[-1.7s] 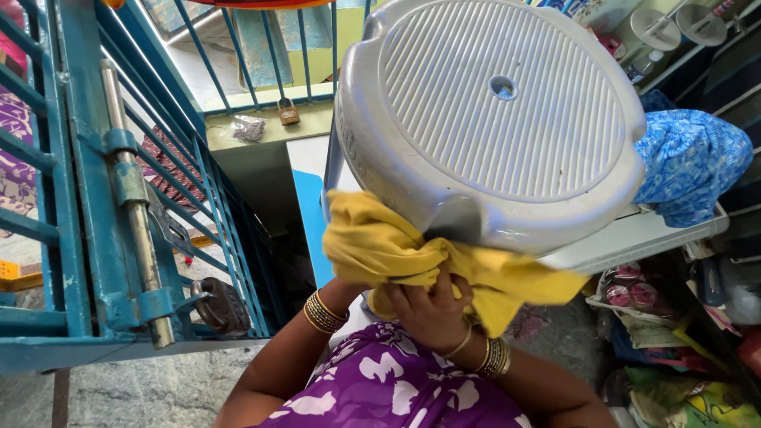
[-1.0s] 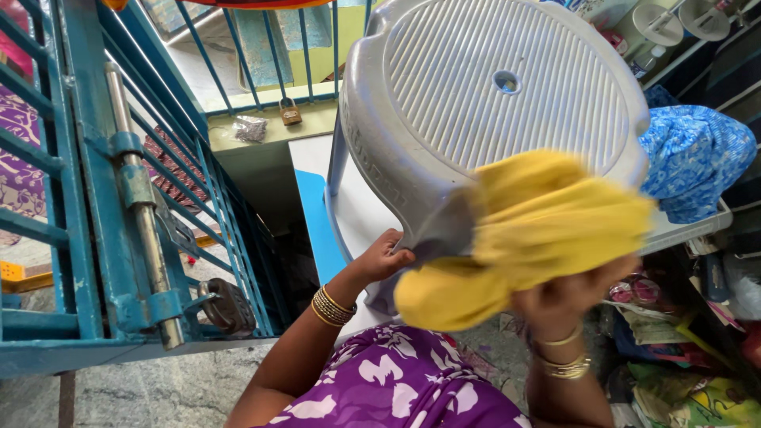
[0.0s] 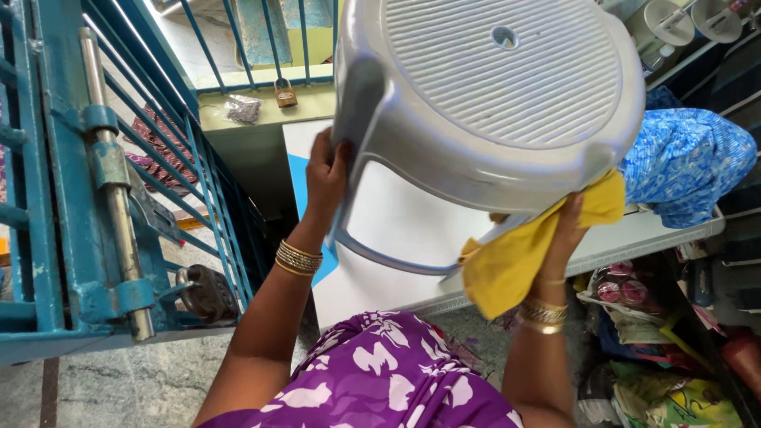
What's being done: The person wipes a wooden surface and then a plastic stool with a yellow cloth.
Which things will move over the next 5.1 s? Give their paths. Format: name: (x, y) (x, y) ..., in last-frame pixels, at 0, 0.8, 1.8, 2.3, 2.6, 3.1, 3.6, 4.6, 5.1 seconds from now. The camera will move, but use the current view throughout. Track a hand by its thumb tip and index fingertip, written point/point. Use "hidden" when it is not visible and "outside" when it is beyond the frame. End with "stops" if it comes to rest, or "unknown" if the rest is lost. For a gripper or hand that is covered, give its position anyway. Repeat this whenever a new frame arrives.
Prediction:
grey plastic stool: (482, 101) (483, 105) (469, 101) (452, 94) (454, 91) (461, 106) (453, 112) (451, 111) (454, 134)
yellow cloth: (529, 247) (584, 229) (506, 244) (433, 298) (538, 280) (541, 282) (614, 223) (505, 258) (454, 285)
left hand: (342, 148)/(336, 135) (436, 206)/(429, 184) (376, 182)/(374, 156) (502, 220)/(497, 172) (497, 172)/(510, 151) (445, 218)/(471, 196) (452, 213)/(465, 182) (445, 199)/(457, 170) (428, 184)/(446, 158)
right hand: (579, 199)/(582, 181) (535, 243)/(560, 220) (477, 241)/(493, 223) (427, 309)/(428, 286) (548, 283)/(593, 258) (575, 261)/(630, 249) (576, 227)/(614, 205) (529, 181)/(531, 164) (468, 249)/(479, 233)

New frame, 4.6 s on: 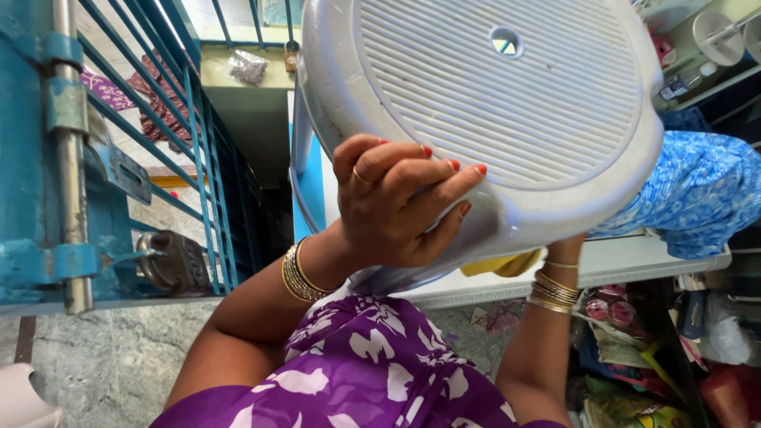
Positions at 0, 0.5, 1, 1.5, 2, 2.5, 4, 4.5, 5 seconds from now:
grey plastic stool: (482, 101) (481, 128) (469, 153) (471, 140) (481, 138) (479, 142) (484, 144) (488, 133) (475, 115)
yellow cloth: (505, 264) (449, 283) (417, 303) (563, 210) (412, 253) (390, 289) (465, 274) (616, 176) (525, 232)
left hand: (460, 199)/(479, 169) (444, 180)/(468, 154) (439, 163)/(462, 137) (454, 170)/(469, 133) (438, 174)/(469, 138) (440, 168)/(465, 137) (443, 168)/(469, 141) (455, 174)/(474, 147) (464, 179)/(481, 152)
right hand: (543, 188)/(548, 170) (468, 249)/(481, 235) (411, 322)/(409, 306) (505, 244)/(553, 214) (387, 262)/(410, 235) (380, 293)/(378, 279) (488, 241)/(493, 232) (643, 132)/(682, 106) (568, 157)/(567, 136)

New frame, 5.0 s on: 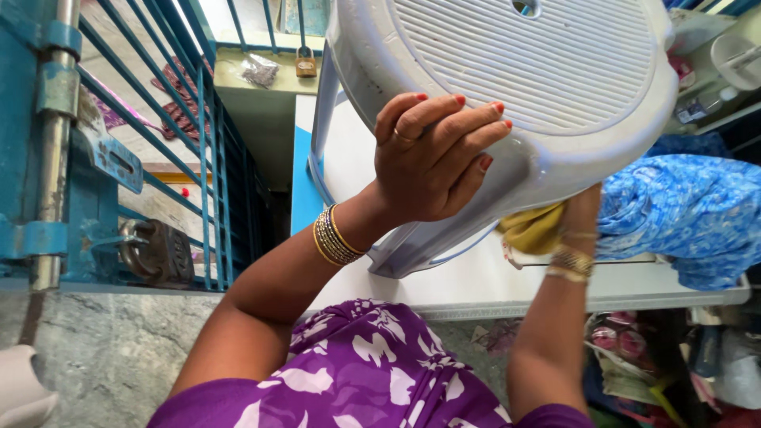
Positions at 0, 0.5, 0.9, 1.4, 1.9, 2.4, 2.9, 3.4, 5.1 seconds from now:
grey plastic stool: (499, 89) (501, 101) (501, 106) (499, 95) (488, 86) (481, 92) (486, 96) (483, 87) (485, 102)
yellow cloth: (535, 228) (467, 290) (590, 296) (519, 217) (421, 278) (488, 298) (564, 261) (541, 177) hidden
left hand: (486, 150)/(504, 124) (499, 165)/(519, 130) (463, 101)/(457, 55) (457, 102)/(446, 59) (459, 108)/(446, 69) (515, 239)/(538, 181) (490, 146)/(486, 88) (497, 134)/(493, 96) (493, 143)/(501, 108)
right hand: (581, 155)/(580, 136) (483, 260)/(478, 243) (610, 315)/(654, 284) (476, 221)/(506, 195) (407, 274)/(418, 259) (537, 272)/(544, 249) (577, 195)/(600, 167) (541, 191)/(566, 174) unknown

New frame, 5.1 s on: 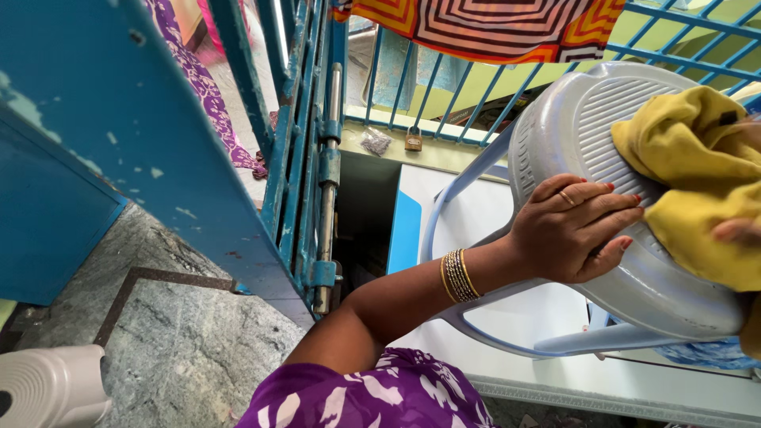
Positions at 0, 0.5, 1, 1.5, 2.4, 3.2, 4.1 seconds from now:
grey plastic stool: (624, 202) (626, 201) (630, 200) (643, 196) (646, 196) (656, 204) (657, 202)
yellow cloth: hidden (666, 169) (675, 141) (683, 102) (727, 121) (754, 145) (686, 237)
left hand: (629, 237)/(639, 209) (627, 240)/(635, 213) (622, 236)/(637, 209) (624, 239)/(640, 210) (623, 237)/(640, 208) (619, 236)/(641, 212) (602, 232)/(628, 217)

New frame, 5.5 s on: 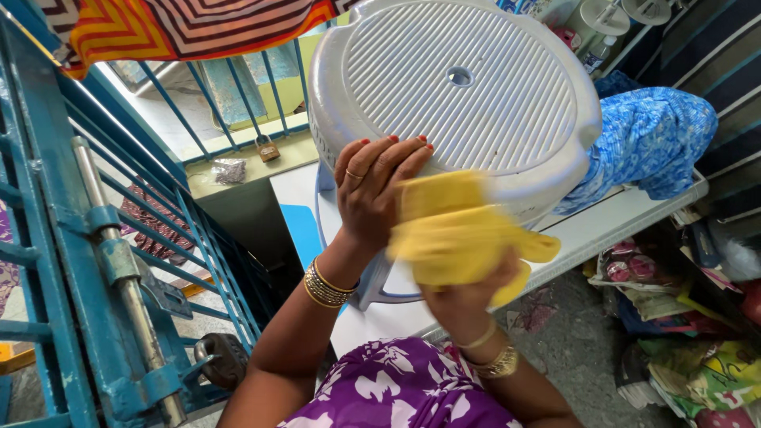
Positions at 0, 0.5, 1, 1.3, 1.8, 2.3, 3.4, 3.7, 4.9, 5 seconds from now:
grey plastic stool: (452, 119) (453, 118) (450, 123) (449, 121) (432, 124) (436, 126) (431, 120) (428, 119) (429, 127) (429, 130)
yellow cloth: (458, 232) (595, 201) (429, 237) (474, 226) (606, 191) (494, 260) (522, 196) (446, 230) (424, 267) (413, 290)
left hand: (421, 174)/(427, 146) (417, 179)/(431, 147) (402, 159)/(404, 137) (365, 121)/(372, 100) (449, 209)/(438, 165) (383, 159)/(380, 128) (426, 151)/(420, 126) (420, 157)/(420, 135) (412, 157)/(417, 132) (410, 159)/(416, 134)
right hand: (431, 257)/(476, 229) (544, 229)/(593, 208) (400, 253)/(438, 221) (438, 250)/(459, 224) (552, 217)/(605, 191) (463, 274)/(491, 248) (487, 223)/(516, 190) (428, 242)/(463, 215) (401, 284)/(408, 263) (400, 305)/(403, 287)

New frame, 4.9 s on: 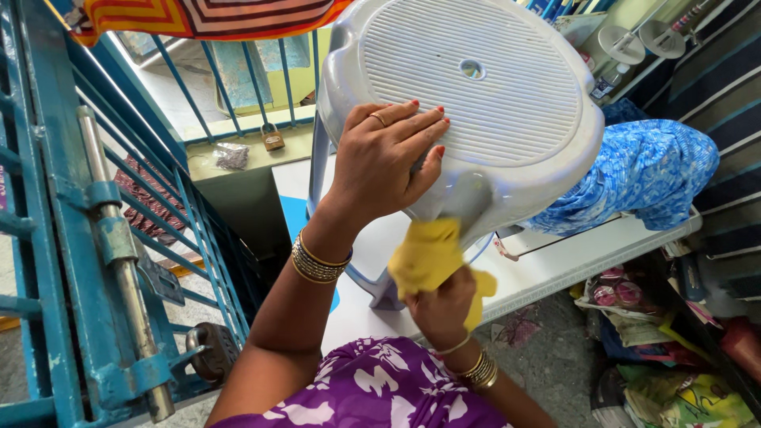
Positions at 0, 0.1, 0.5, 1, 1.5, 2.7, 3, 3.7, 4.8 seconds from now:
grey plastic stool: (458, 119) (457, 121) (451, 123) (443, 126) (444, 125) (438, 126) (437, 131) (420, 157) (422, 136)
yellow cloth: (432, 262) (416, 284) (558, 297) (615, 180) (514, 233) (473, 180) (444, 263) (445, 256) (418, 282)
left hand: (437, 148)/(445, 123) (435, 149)/(444, 124) (425, 164)/(436, 138) (418, 172)/(432, 141) (412, 170)/(431, 140) (427, 170)/(426, 147) (422, 169)/(432, 151) (413, 179)/(421, 164) (413, 168)/(422, 157)
right hand: (406, 276)/(416, 255) (401, 298)/(407, 280) (490, 287)/(506, 265) (589, 186)/(630, 158) (496, 247)/(526, 222) (451, 225)/(488, 197) (409, 272)/(432, 256) (424, 255)/(459, 239) (400, 291)/(438, 270)

